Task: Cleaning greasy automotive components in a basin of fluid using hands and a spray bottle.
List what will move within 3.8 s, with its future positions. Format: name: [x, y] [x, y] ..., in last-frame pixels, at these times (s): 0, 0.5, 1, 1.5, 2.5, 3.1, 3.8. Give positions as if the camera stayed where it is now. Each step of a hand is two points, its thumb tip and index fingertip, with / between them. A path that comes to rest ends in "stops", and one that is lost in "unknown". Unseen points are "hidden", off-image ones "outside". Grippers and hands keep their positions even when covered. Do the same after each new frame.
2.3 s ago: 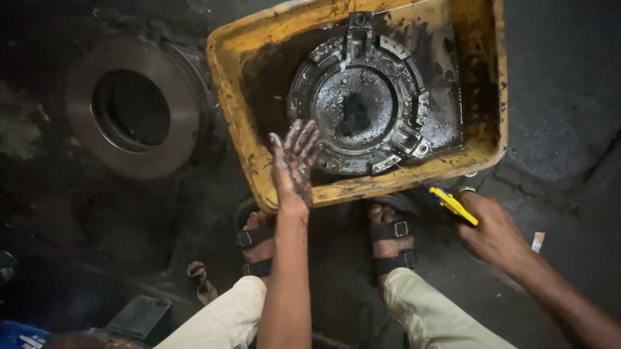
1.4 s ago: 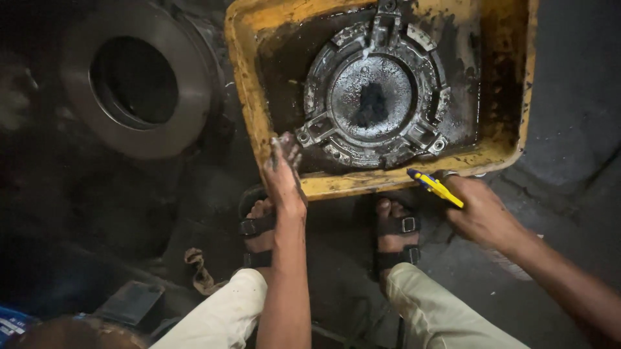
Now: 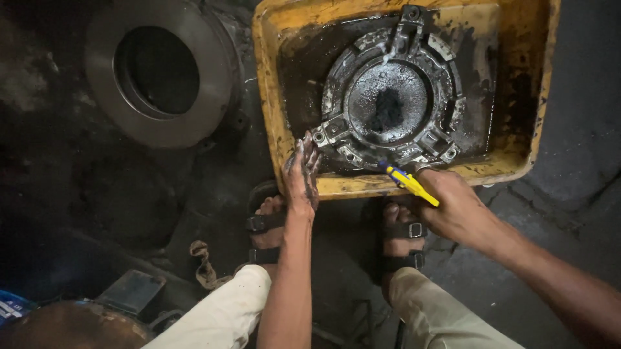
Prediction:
clear spray bottle with yellow trigger head and red liquid: [429, 201] [424, 201] [431, 198] [435, 193] [454, 191] [446, 184] [460, 188]
right hand: [416, 204]/[421, 195] [416, 207]/[418, 194] [413, 202]/[417, 194] [428, 197]/[433, 185] [433, 171]/[438, 161] [433, 181]/[439, 164] [445, 172]/[446, 155]

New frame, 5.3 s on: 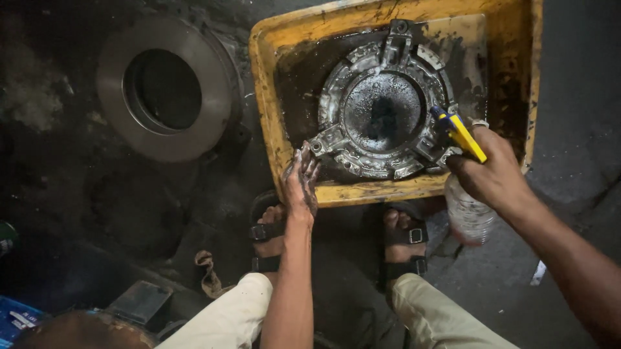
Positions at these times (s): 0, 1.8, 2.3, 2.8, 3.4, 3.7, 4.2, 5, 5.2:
clear spray bottle with yellow trigger head and red liquid: [467, 186] [485, 193] [544, 169] [603, 145] stops
left hand: [295, 155]/[307, 144] [294, 155]/[304, 145] [296, 150]/[305, 141] [305, 142]/[304, 143] [298, 144]/[299, 141] [308, 147]/[305, 148] stops
right hand: [451, 160]/[456, 147] [492, 182]/[485, 162] unknown

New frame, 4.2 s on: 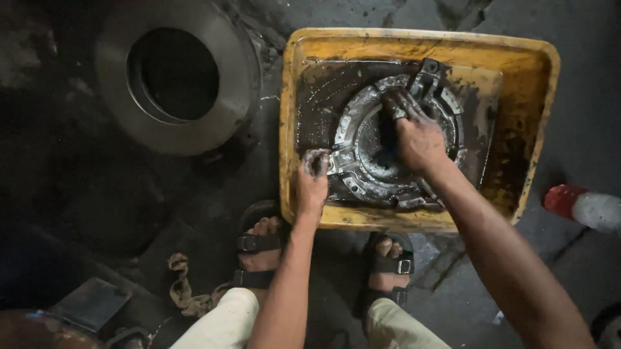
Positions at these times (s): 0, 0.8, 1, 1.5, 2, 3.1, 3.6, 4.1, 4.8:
right hand: [391, 139]/[384, 130] [389, 146]/[382, 135] [389, 153]/[382, 144] [384, 154]/[381, 143] [380, 145]/[377, 144] [383, 130]/[365, 110] [391, 131]/[378, 127] [389, 140]/[378, 128] [388, 139]/[375, 127]

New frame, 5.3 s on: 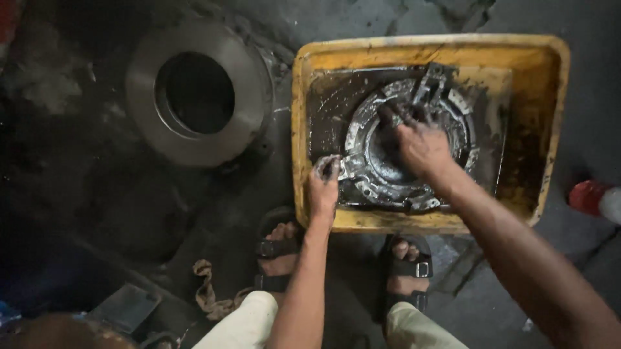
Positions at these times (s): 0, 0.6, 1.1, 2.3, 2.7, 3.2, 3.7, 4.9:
right hand: [410, 142]/[389, 122] [404, 154]/[397, 149] [391, 163]/[378, 154] [386, 185]/[370, 172] [387, 188]/[379, 184] [383, 188]/[375, 182] [346, 206]/[350, 189] [364, 208]/[357, 184]

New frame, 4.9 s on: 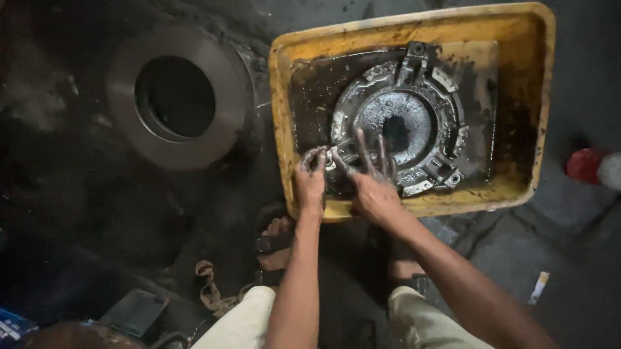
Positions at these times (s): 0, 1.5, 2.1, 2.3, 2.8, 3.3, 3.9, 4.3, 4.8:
left hand: [324, 154]/[327, 151] [306, 148]/[315, 153] [326, 157]/[321, 156] [328, 158]/[319, 158] [330, 159]/[327, 157] [324, 160]/[308, 161] [324, 160]/[323, 157] [321, 159]/[315, 160] [324, 159]/[314, 160]
right hand: [356, 200]/[348, 176] [377, 169]/[349, 160] [381, 167]/[368, 166] [387, 183]/[367, 165] [390, 208]/[370, 176] [392, 197]/[378, 177] [386, 187]/[382, 182] [387, 190]/[380, 179] [397, 197]/[391, 188]

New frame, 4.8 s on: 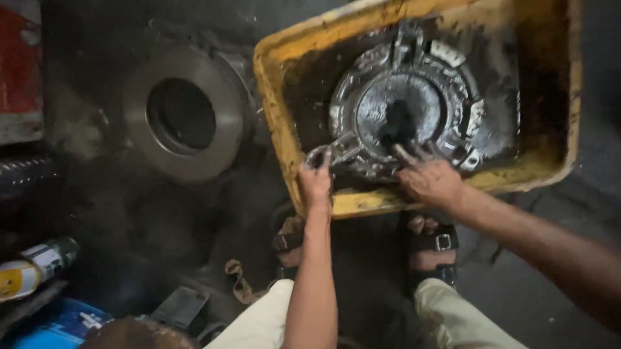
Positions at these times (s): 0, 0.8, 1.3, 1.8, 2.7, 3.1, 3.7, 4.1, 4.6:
right hand: [401, 188]/[396, 179] [388, 200]/[379, 183] [395, 191]/[376, 171] [432, 191]/[420, 170] [447, 174]/[449, 166] [445, 169]/[446, 171] [482, 163]/[473, 160] [466, 178]/[461, 158] [478, 181]/[461, 165]

